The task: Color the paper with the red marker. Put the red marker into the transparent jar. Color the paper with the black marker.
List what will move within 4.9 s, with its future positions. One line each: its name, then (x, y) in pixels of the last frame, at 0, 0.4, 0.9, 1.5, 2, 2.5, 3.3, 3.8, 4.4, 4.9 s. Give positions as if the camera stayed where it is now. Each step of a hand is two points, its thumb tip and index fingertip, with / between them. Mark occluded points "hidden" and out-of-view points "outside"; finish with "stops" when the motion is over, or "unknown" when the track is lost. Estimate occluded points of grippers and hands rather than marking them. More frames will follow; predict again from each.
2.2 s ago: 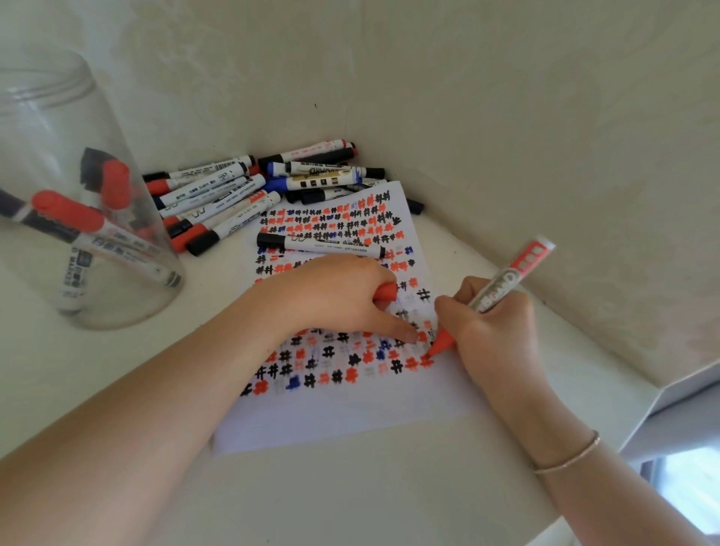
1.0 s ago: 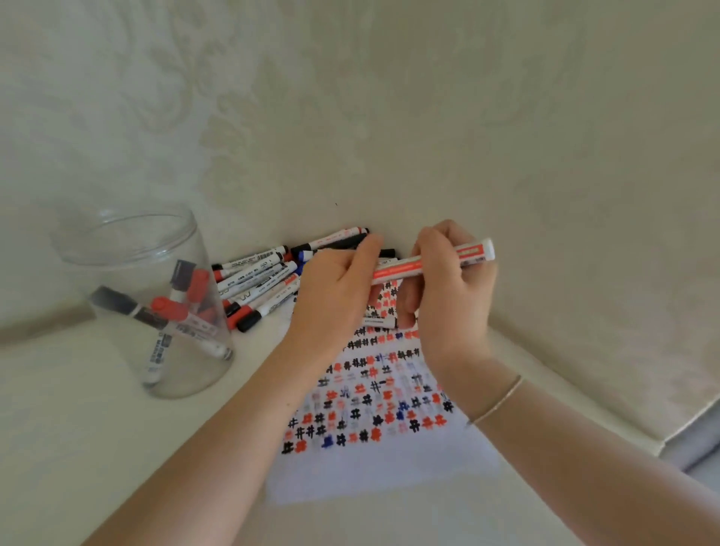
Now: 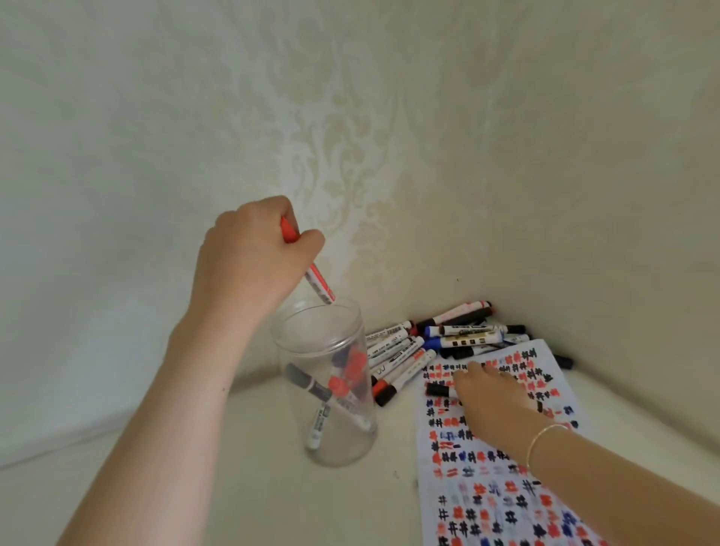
red marker: (308, 263) (332, 346) (333, 359) (333, 375) stops
black marker: (452, 392) (420, 358) (460, 333) (597, 371) (706, 398) (707, 483) (700, 477) (700, 476) (690, 381) (612, 366)
left hand: (307, 231)/(291, 244) (334, 337)/(330, 337) (435, 329)/(456, 299) (565, 405)/(565, 441) (554, 473)/(519, 453) (633, 518)/(565, 480) (631, 516)/(567, 481) (633, 518)/(574, 484) (571, 430)/(585, 439) (570, 393)/(592, 388)
right hand: (474, 410)/(456, 374) (421, 363)/(417, 343) (459, 342)/(460, 331) (521, 371)/(553, 392) (613, 404)/(639, 420) (635, 490)/(677, 513) (636, 492)/(679, 515) (634, 493)/(671, 514) (602, 359)/(621, 385) (529, 349)/(556, 369)

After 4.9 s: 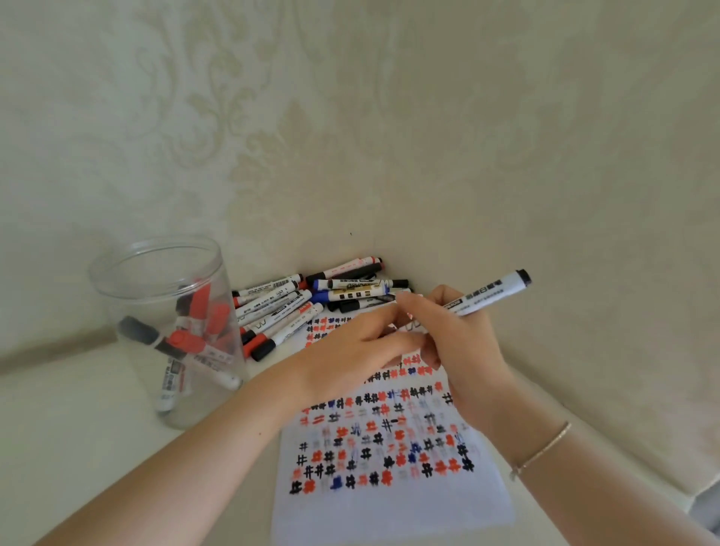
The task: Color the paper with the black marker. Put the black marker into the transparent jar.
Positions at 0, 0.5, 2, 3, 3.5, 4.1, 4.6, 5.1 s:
black marker: (461, 306) (399, 288) (334, 284) (183, 248) (188, 311) stops
black marker: (287, 332) (287, 332) (287, 332) (276, 341) (303, 274) (362, 263) (483, 253) (509, 356)
left hand: (426, 334)/(446, 329) (359, 288)/(357, 336) (302, 180)/(283, 244) (178, 187)/(180, 171) (206, 186)/(201, 191) (350, 274)/(341, 282) (332, 270)/(282, 320) (444, 400)/(413, 392)
right hand: (398, 295)/(419, 312) (336, 275)/(357, 297) (353, 266)/(352, 308) (283, 336)/(262, 318) (295, 267)/(290, 265) (314, 249)/(324, 266) (436, 245)/(463, 258) (458, 370)/(474, 373)

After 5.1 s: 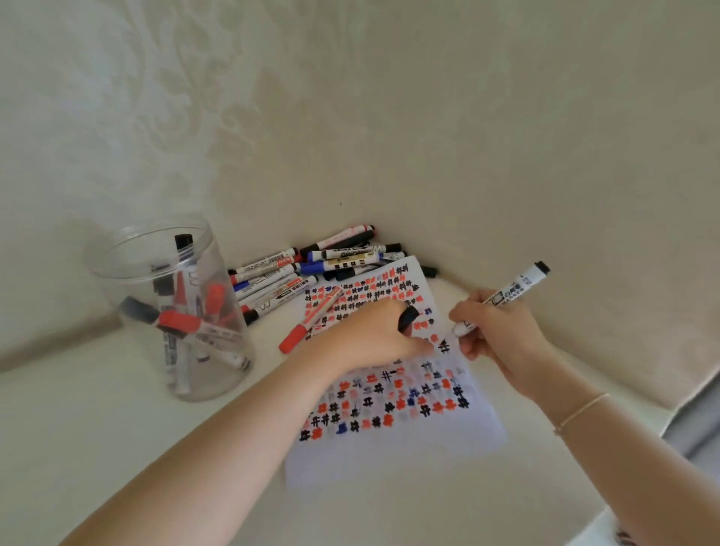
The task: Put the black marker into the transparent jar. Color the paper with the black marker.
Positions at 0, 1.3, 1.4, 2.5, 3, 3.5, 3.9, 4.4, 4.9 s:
black marker: (498, 301) (514, 348) (513, 348) (487, 240) (406, 235) (215, 166) (177, 193) (187, 177) (195, 178)
left hand: (439, 347)/(409, 342) (469, 379)/(424, 357) (468, 379)/(423, 355) (407, 297)/(403, 308) (361, 241)/(382, 248) (158, 143)/(148, 208) (135, 123)/(89, 182) (164, 150)/(140, 157) (122, 99)/(169, 108)
right hand: (451, 318)/(466, 319) (482, 359)/(495, 373) (479, 360)/(494, 368) (431, 230)/(444, 246) (341, 231)/(354, 248) (268, 161)/(279, 166) (227, 208)/(236, 216) (244, 179)/(253, 192) (228, 181)/(209, 191)

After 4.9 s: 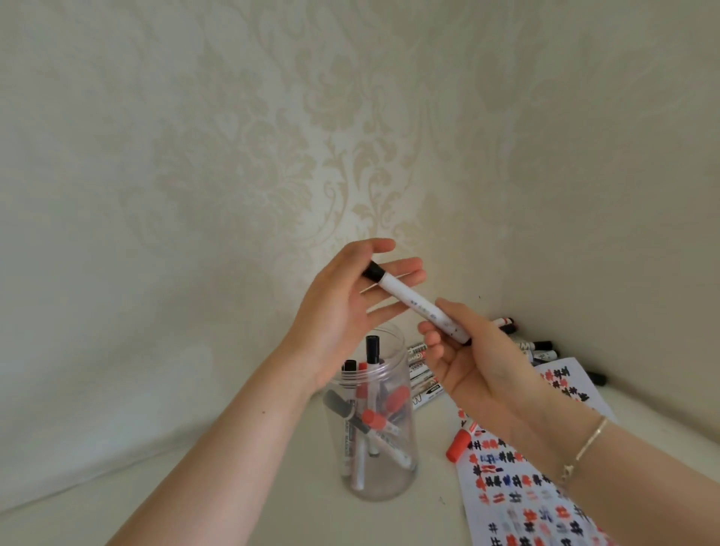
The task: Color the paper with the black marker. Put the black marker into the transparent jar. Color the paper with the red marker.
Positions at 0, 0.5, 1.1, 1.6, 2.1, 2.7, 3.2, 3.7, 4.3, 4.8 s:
black marker: (416, 303) (382, 277) (379, 321) (399, 402) stops
red marker: (467, 435) (467, 435) (445, 420) (459, 366) (504, 356) (617, 389) (584, 424) (591, 442) (556, 507) (552, 509)
paper with colored hash marks: (542, 471) (542, 471) (542, 471) (542, 471) (542, 471) (542, 471) (548, 478) (556, 465) (565, 464) (562, 473)
left hand: (374, 247)/(399, 249) (352, 204)/(390, 226) (391, 262)/(395, 283) (406, 290)/(397, 298) (498, 360)/(472, 348) (608, 415)/(562, 453) outside/(501, 484) (506, 533)/(490, 449) outside/(482, 447) outside/(484, 446)
right hand: (431, 301)/(416, 308) (433, 308)/(421, 328) (454, 436)/(441, 413) (450, 376)/(446, 381) (503, 367)/(501, 356) (549, 376)/(602, 392) (526, 408)/(537, 417) (522, 428)/(541, 445) (508, 510)/(524, 526) (512, 520)/(525, 533)

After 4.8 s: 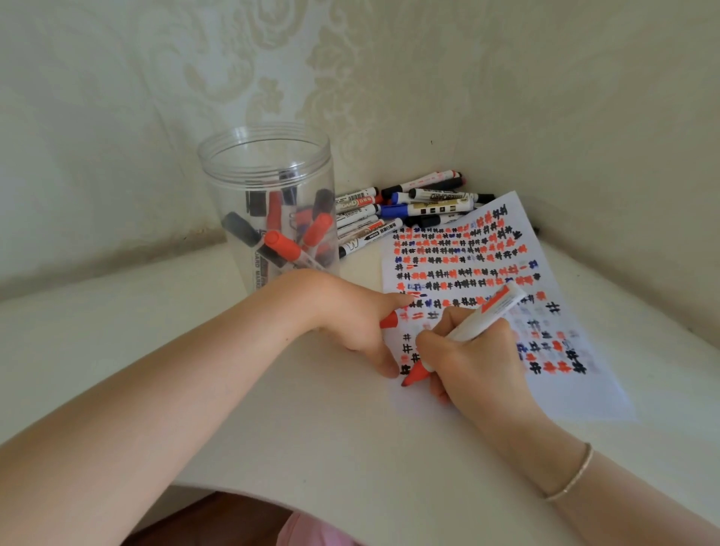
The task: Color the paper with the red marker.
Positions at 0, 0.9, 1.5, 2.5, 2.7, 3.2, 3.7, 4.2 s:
red marker: (465, 332) (466, 317) (467, 313) (464, 321) (511, 306) (513, 294) (501, 293) (498, 299)
left hand: (402, 368)/(409, 286) (405, 370)/(415, 293) (406, 367)/(412, 286) (404, 373)/(420, 300) (407, 364)/(414, 283) (400, 306)/(406, 312) (409, 319)/(417, 324) (422, 317)/(410, 323)
right hand: (425, 343)/(435, 353) (416, 333)/(428, 347) (421, 334)/(437, 352) (415, 327)/(438, 352) (444, 275)/(460, 304) (462, 262)/(486, 291) (460, 263)/(471, 286) (446, 289)/(449, 299)

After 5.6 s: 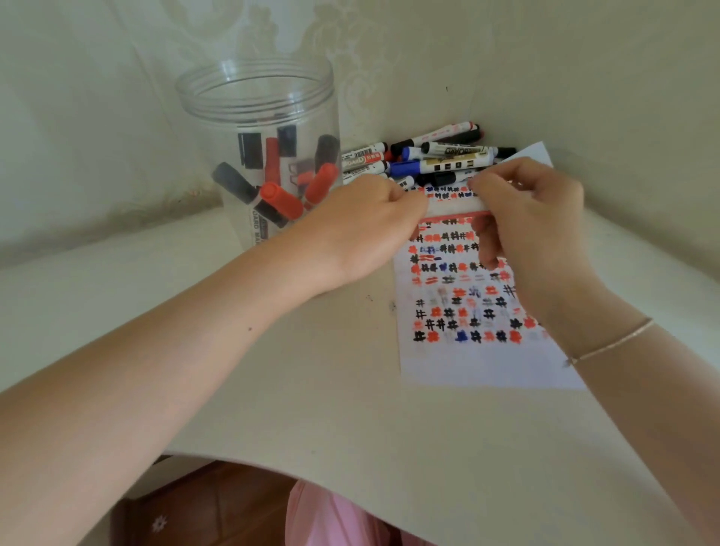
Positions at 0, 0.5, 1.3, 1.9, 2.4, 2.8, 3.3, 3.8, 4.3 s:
red marker: (452, 207) (481, 233) (468, 267) (466, 268) (484, 257) (463, 270) (471, 266) (513, 235) (501, 210)
left hand: (425, 195)/(409, 237) (443, 236)/(439, 258) (417, 339)/(402, 283) (417, 337)/(401, 282) (417, 336)/(402, 278) (416, 337)/(401, 281) (416, 334)/(404, 276) (412, 292)/(418, 286) (448, 244)/(454, 236)
right hand: (480, 185)/(472, 188) (428, 216)/(447, 229) (410, 291)/(442, 306) (403, 288)/(438, 308) (422, 278)/(447, 295) (411, 292)/(447, 307) (416, 283)/(446, 301) (449, 218)/(463, 237) (439, 197)/(436, 226)

